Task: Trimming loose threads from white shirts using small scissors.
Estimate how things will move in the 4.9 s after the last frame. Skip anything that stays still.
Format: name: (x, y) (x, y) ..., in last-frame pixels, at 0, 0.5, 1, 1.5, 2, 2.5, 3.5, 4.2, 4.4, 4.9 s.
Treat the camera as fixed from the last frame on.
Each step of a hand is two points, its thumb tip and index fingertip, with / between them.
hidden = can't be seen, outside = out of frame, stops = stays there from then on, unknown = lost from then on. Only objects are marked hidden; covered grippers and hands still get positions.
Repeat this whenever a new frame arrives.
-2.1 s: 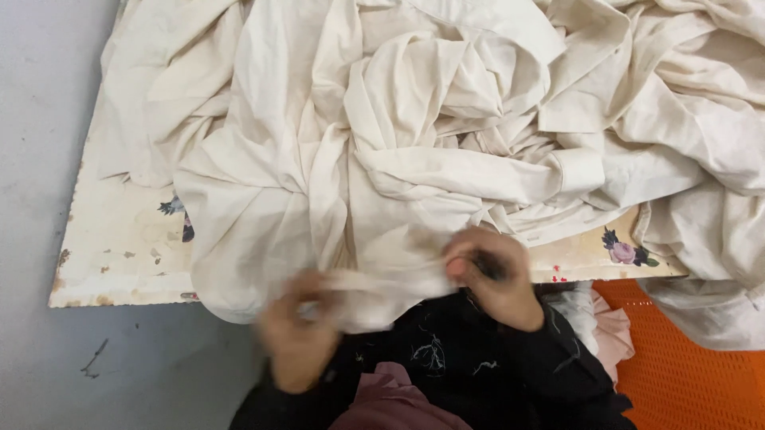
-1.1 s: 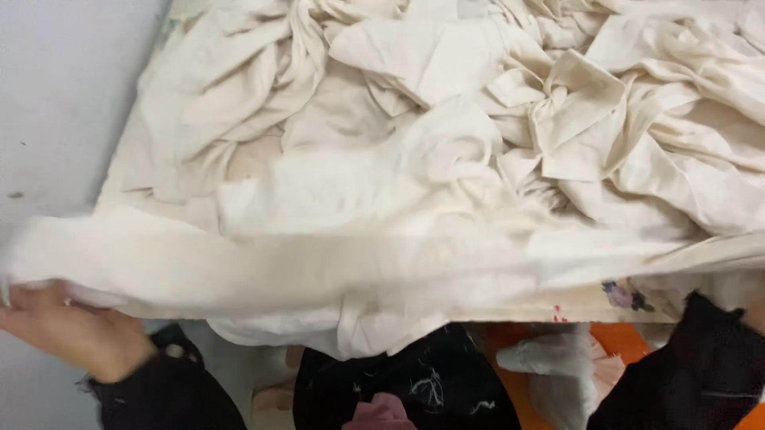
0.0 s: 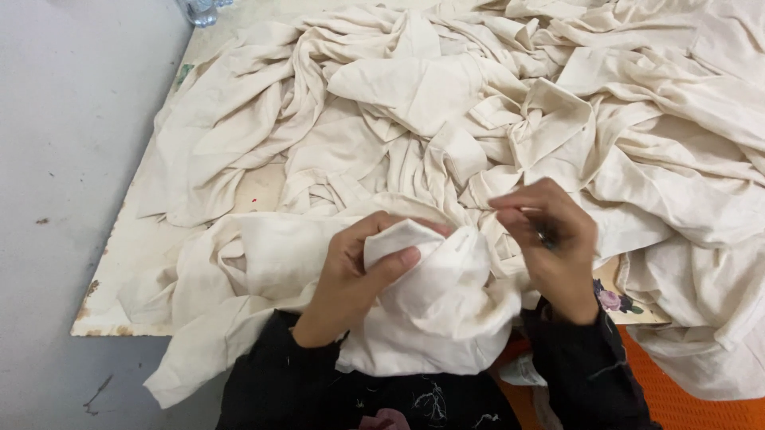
white button-up shirt: (359, 287) (375, 288) (378, 293) (388, 289) (377, 284) (382, 285) (441, 293) (388, 280) (379, 273) (382, 269)
small black thread snips: (546, 233) (563, 282) (589, 306) (563, 324) (604, 274) (513, 289) (664, 252) (520, 279) (576, 300) (496, 285)
left hand: (429, 251)/(425, 245) (423, 267)/(437, 252) (425, 276)/(432, 264) (436, 282)/(442, 270) (406, 285)/(408, 267) (416, 287)/(424, 272) (440, 278)/(421, 254) (435, 290)/(442, 276) (417, 278)/(422, 264) (426, 278)/(435, 257)
right hand: (493, 214)/(491, 206) (521, 271)/(518, 258) (585, 323)/(565, 301) (498, 302)/(513, 282) (562, 287)/(563, 291) (499, 293)/(505, 275) (621, 226)/(608, 231) (482, 255)/(473, 263) (527, 290)/(522, 307) (477, 291)/(488, 268)

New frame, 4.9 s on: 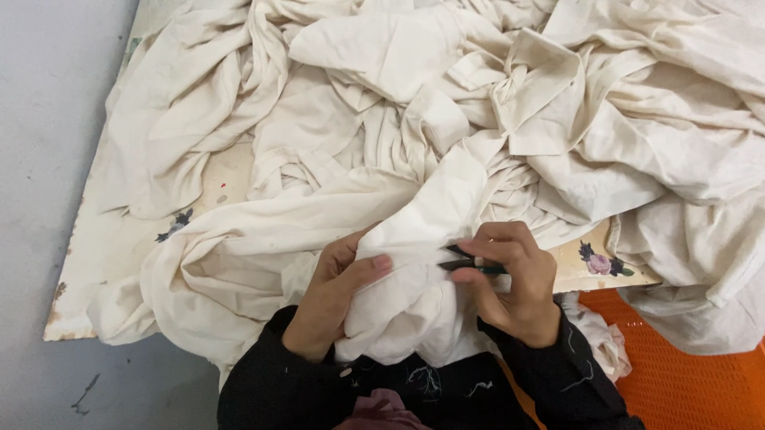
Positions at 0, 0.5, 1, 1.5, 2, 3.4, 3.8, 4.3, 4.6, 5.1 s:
white button-up shirt: (353, 251) (349, 248) (346, 253) (342, 250) (338, 253) (330, 247) (320, 248) stops
small black thread snips: (475, 260) (456, 265) (514, 308) (495, 313) (447, 278) (440, 305) (459, 279) (453, 263) (427, 277) (442, 248)
left hand: (399, 259)/(410, 234) (396, 258)/(407, 226) (387, 255)/(396, 226) (389, 261)/(398, 226) (393, 269)/(405, 233) (376, 248)/(379, 269) (364, 249)/(371, 264) (353, 246)/(370, 245) (363, 251)/(372, 260) (397, 263)/(392, 268)
right hand: (454, 269)/(465, 243) (445, 266)/(445, 252) (463, 309)/(456, 311) (446, 304)/(446, 310) (428, 288)/(427, 273) (406, 277)/(397, 265) (412, 289)/(417, 267) (437, 287)/(440, 244) (414, 285)/(418, 263) (420, 276)/(414, 203)

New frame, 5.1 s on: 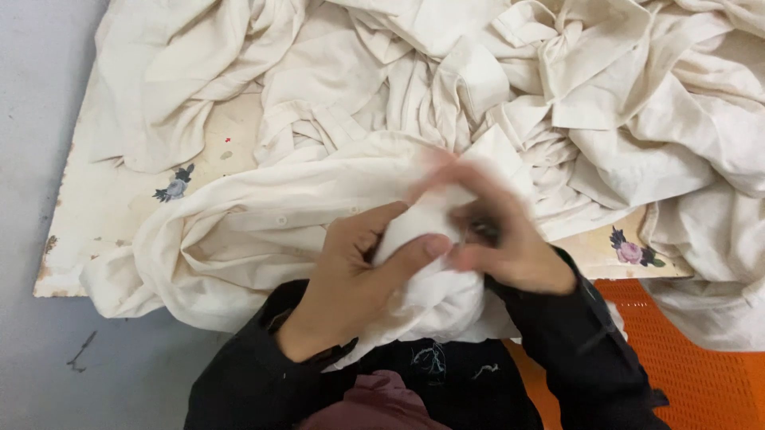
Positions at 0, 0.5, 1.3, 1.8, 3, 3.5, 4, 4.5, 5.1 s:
white button-up shirt: (353, 221) (380, 244) (337, 236) (337, 239) (354, 235) (337, 248) (339, 247) (349, 246) (354, 241)
small black thread snips: (483, 228) (555, 179) (494, 263) (484, 230) (469, 271) (517, 213) (479, 308) (473, 264) (505, 217)
left hand: (441, 243)/(432, 247) (346, 219)/(347, 210) (418, 233)/(381, 191) (418, 258)/(408, 255) (417, 281)/(415, 286) (378, 248)/(375, 263) (399, 247)/(394, 278) (391, 245)/(394, 273) (378, 239)/(388, 255)
right hand: (457, 258)/(452, 174) (520, 162)/(537, 138) (443, 226)/(441, 230) (446, 251)/(465, 196) (449, 277)/(462, 263) (466, 212)/(461, 211) (413, 277)/(419, 252) (442, 275)/(465, 233) (484, 223)/(500, 196)

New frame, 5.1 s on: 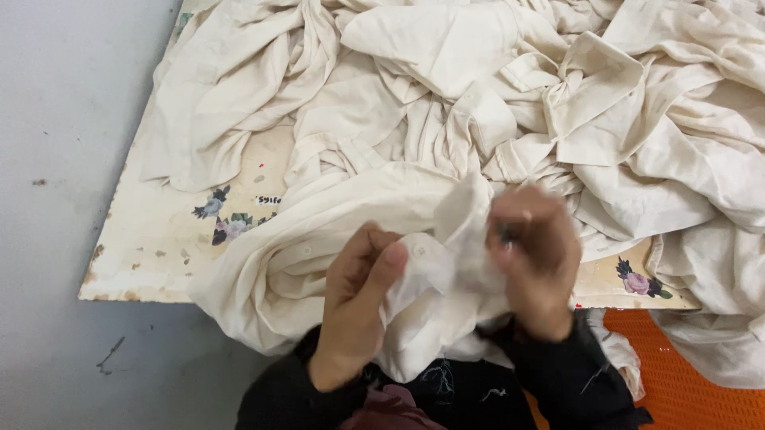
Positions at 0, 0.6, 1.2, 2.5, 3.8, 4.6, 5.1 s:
white button-up shirt: (377, 251) (380, 255) (392, 261) (409, 262) (419, 280) (432, 159) (441, 199)
small black thread snips: (509, 235) (491, 275) (477, 230) (565, 229) (581, 255) (566, 302) (554, 339)
left hand: (398, 249)/(406, 264) (415, 247)/(409, 276) (371, 212)/(376, 206) (328, 201)/(315, 183) (451, 248)/(431, 225) unknown
right hand: (491, 240)/(505, 216) (461, 292)/(486, 248) (461, 270)/(453, 218) (546, 228)/(555, 216) (541, 262)/(551, 243) (687, 240)/(699, 213) (522, 309)/(517, 312)

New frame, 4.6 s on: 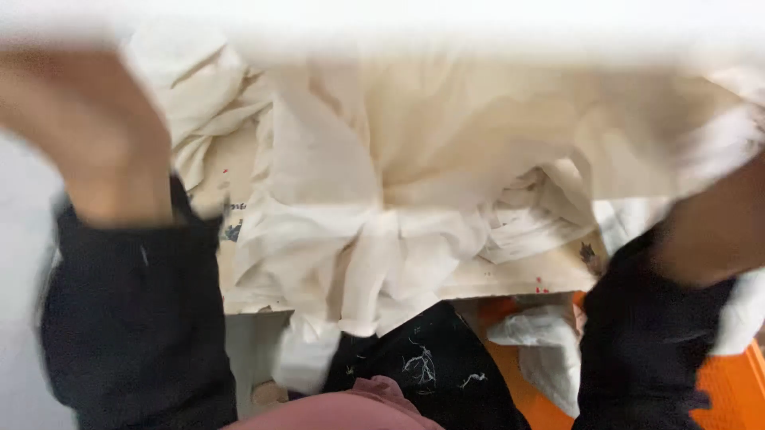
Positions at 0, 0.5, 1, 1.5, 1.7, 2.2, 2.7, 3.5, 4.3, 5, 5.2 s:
white button-up shirt: (400, 155) (407, 196) (417, 201) (416, 212) (416, 212) (423, 209) (420, 211) (411, 208) (418, 216) (389, 216) (385, 220)
small black thread snips: (531, 289) (521, 326) (535, 303) (561, 324) (588, 385) (490, 320) (533, 312) (545, 286) (470, 280) (506, 277) (456, 317)
right hand: (639, 221)/(650, 195) (490, 299)/(486, 302) (494, 290)/(534, 255) (540, 285)/(554, 279) (577, 346)/(570, 344) (465, 287)/(468, 283) (509, 316)/(532, 292) (509, 263)/(518, 250) (448, 284)/(439, 276) (472, 259)/(471, 259) (418, 302)/(414, 292)

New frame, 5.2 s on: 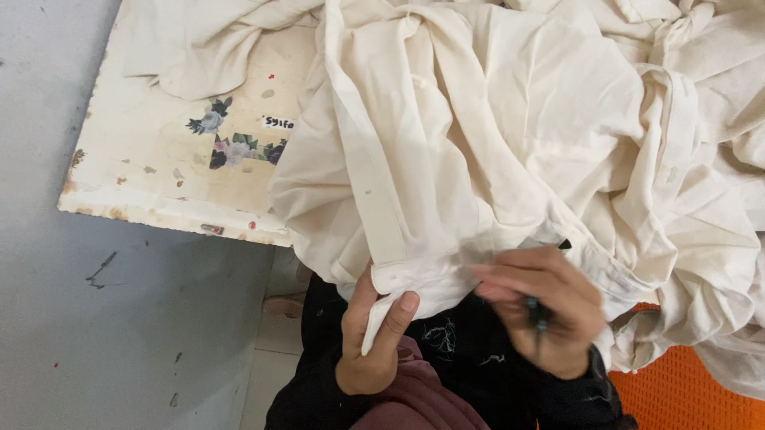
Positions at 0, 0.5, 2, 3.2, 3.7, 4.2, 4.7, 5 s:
white button-up shirt: (466, 179) (478, 181) (406, 241) (442, 175) (404, 152) (399, 157) (400, 173) (417, 165)
small black thread snips: (537, 322) (588, 249) (760, 200) outside (732, 270) (702, 275) (713, 297) (759, 386)
left hand: (409, 296)/(408, 248) (212, 245)/(138, 237) (88, 202)/(124, 138) outside (471, 217)/(450, 215) (517, 237)/(514, 150) (580, 264)/(608, 259) (587, 279)/(607, 277)
right hand: (487, 291)/(486, 277) (592, 253)/(566, 199) (728, 161)/(752, 133) outside (712, 210)/(690, 231) (613, 253)/(626, 243) (614, 270)/(641, 256) (687, 371)/(657, 350)

